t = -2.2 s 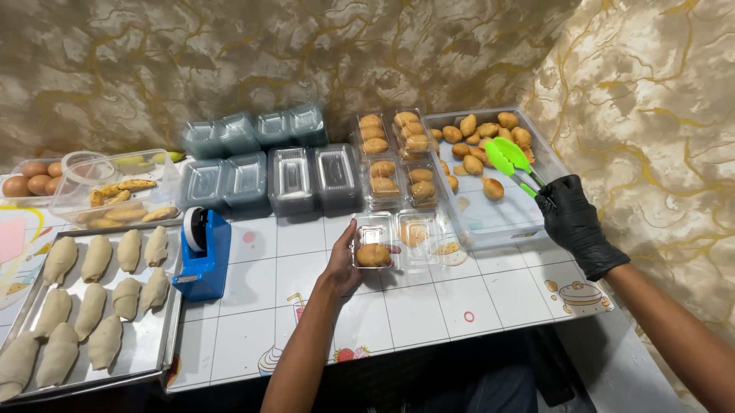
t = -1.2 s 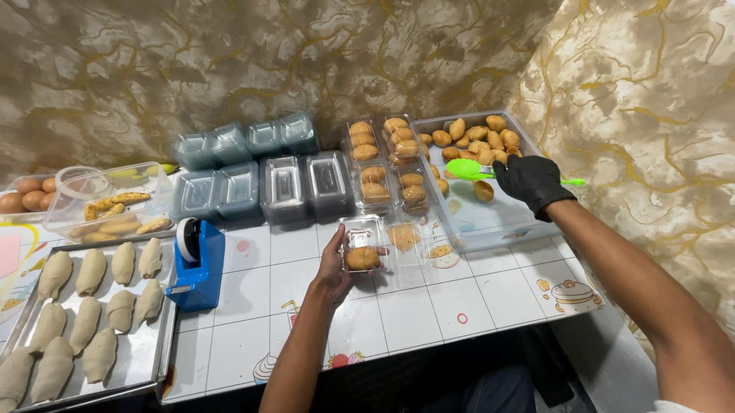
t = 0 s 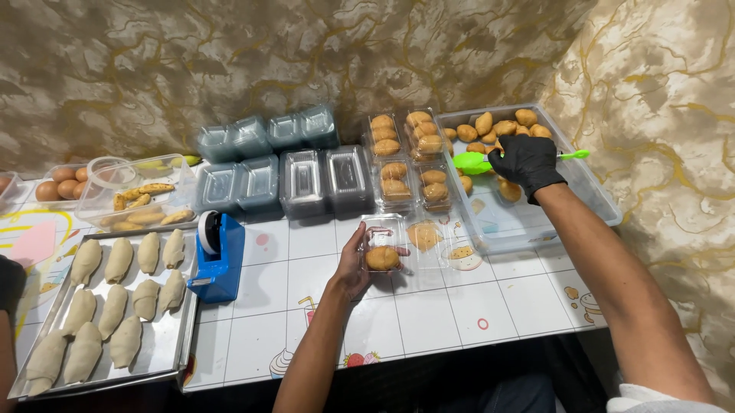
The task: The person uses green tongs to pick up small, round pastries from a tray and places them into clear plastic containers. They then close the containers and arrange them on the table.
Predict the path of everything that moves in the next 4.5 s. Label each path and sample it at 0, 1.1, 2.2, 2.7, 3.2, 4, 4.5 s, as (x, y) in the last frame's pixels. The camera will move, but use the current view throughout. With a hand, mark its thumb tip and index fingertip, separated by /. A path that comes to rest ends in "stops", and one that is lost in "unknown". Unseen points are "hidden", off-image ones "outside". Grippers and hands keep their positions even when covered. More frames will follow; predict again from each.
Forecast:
green tongs: (511, 161) (536, 159) (454, 217) (467, 202) (558, 185) (560, 198) (560, 198)
clear plastic clamshell container: (397, 244) (400, 247) (403, 259) (405, 261) (407, 255) (404, 246) (391, 244)
round golden pastry: hidden (478, 146) (388, 248) (393, 248) (392, 244) (386, 236) (385, 237)
left hand: (362, 223)/(390, 235) (364, 226)/(391, 237) (376, 227)/(402, 242) (377, 228)/(408, 238) (374, 228)/(399, 225) (361, 223)/(387, 215) (356, 223)/(377, 221)
right hand: (494, 153)/(505, 151) (533, 138)/(543, 167) (436, 228)/(459, 209) (449, 207)/(479, 202) (547, 182)/(562, 182) (478, 234)/(484, 225) (403, 254)/(384, 228)

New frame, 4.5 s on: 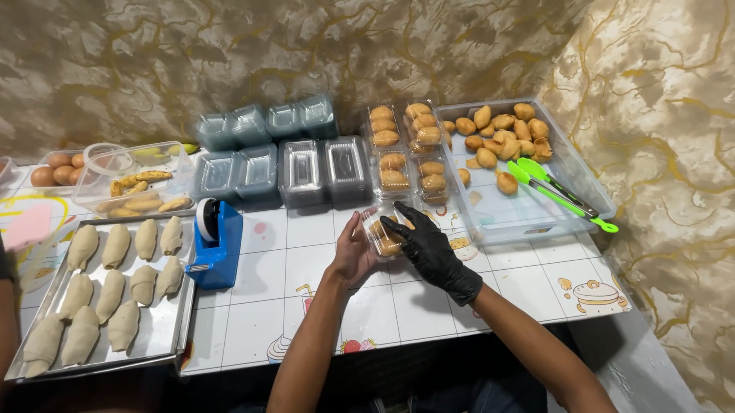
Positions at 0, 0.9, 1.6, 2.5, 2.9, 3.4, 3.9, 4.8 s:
clear plastic clamshell container: (388, 234) (396, 263) (394, 247) (392, 231) (393, 234) (393, 233) (393, 233) (390, 240)
round golden pastry: (382, 227) (401, 251) (401, 246) (387, 221) (388, 223) (389, 223) (388, 223) (388, 230)
left hand: (354, 213)/(374, 212) (396, 236)/(395, 238) (384, 233)/(382, 226) (394, 234)/(390, 232) (396, 235)/(392, 227) (399, 234)/(391, 220) (402, 234)/(393, 222) (392, 229)/(374, 238)
right hand: (400, 243)/(382, 217) (400, 248)/(400, 233) (404, 244)/(405, 240) (405, 229)/(410, 234) (407, 231)/(410, 234) (408, 230)/(410, 236) (408, 231)/(411, 237) (402, 238)/(407, 244)

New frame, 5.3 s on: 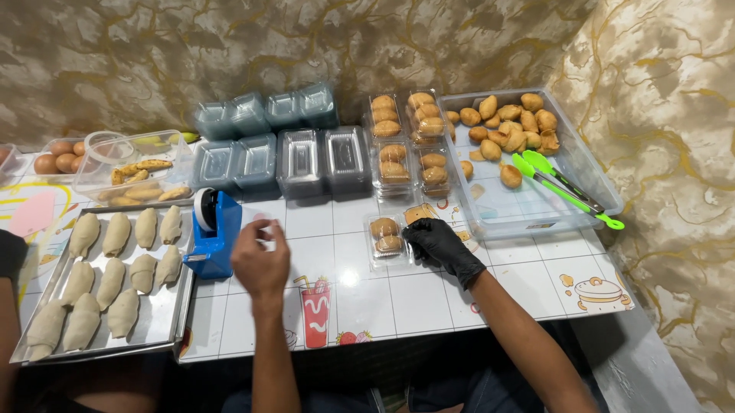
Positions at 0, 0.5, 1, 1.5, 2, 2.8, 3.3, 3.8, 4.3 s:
strip of clear tape: hidden (201, 243) (200, 248) (197, 254) (187, 266) (376, 229) (399, 217) (399, 219) (416, 230)
left hand: (273, 225)/(270, 225) (192, 244)/(188, 249) (197, 245)/(197, 248) (183, 253)/(192, 254) (192, 268)/(196, 269) (377, 229)/(378, 229) (395, 220)/(397, 220) (394, 221)/(396, 213) (397, 235)/(394, 225)
right hand: (403, 236)/(406, 241) (402, 238)/(403, 240) (403, 237)/(404, 240) (402, 236)/(405, 240) (403, 235)/(404, 239) (403, 233)/(404, 230) (409, 221)/(408, 215) (404, 223)/(408, 221) (428, 228)/(433, 226)

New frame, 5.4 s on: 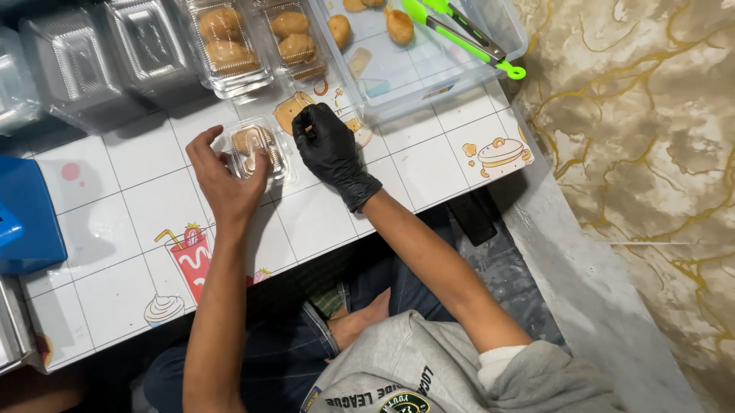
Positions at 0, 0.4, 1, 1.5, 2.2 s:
right hand: (297, 126)/(300, 126) (293, 135)/(294, 134) (292, 138)/(293, 131) (290, 142)/(293, 139) (288, 142)/(292, 146)

